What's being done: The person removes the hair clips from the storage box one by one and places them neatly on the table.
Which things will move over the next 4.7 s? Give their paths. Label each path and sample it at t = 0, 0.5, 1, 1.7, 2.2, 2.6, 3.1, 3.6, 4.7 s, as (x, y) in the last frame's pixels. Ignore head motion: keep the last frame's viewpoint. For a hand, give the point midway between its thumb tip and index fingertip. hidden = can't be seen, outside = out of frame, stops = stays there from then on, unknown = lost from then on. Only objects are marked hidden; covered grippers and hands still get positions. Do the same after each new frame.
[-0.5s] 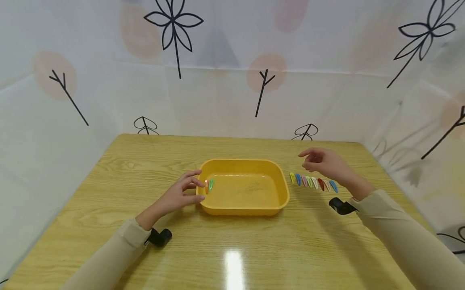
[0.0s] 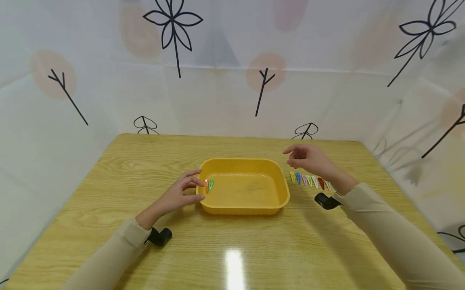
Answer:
right hand: (292, 159) (276, 158) (258, 160) (240, 166) (229, 177) (221, 181) (215, 183) (218, 181) (218, 181)

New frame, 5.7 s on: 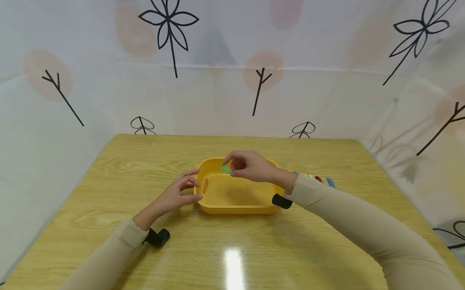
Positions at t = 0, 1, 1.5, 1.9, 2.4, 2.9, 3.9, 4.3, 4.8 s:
green hair clip: (227, 169) (263, 167) (278, 168) (288, 170) (304, 173) (323, 176) (338, 184) stops
right hand: (233, 170) (270, 168) (284, 169) (295, 171) (311, 173) (331, 177) (347, 184) (345, 183) (345, 178)

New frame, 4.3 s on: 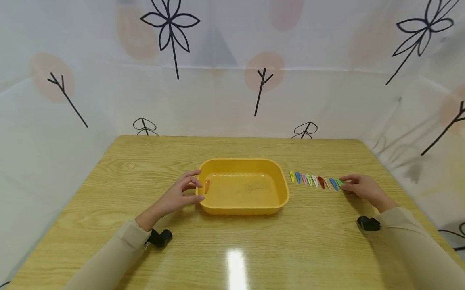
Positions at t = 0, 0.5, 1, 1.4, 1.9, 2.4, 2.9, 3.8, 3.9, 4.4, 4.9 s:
right hand: (348, 184) (348, 178) (335, 173) (321, 168) (301, 161) (279, 158) (259, 159) (228, 169) (226, 170) (217, 180) (215, 186)

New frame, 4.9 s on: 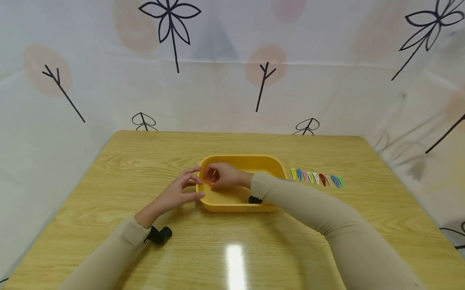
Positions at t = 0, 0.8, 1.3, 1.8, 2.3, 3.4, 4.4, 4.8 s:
orange hair clip: (208, 182) (213, 183) (214, 182) (213, 179) (216, 172) (260, 158) (294, 162) (307, 167)
right hand: (215, 184) (222, 183) (220, 181) (220, 178) (222, 173) (266, 160) (302, 163) (315, 168)

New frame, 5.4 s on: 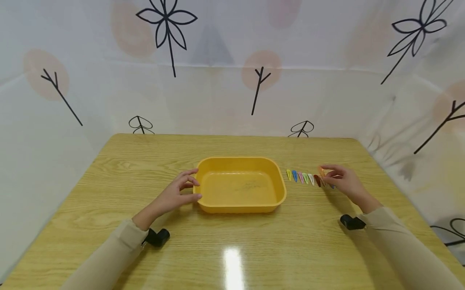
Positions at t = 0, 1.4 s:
orange hair clip: (322, 172) (342, 182)
right hand: (330, 173) (350, 181)

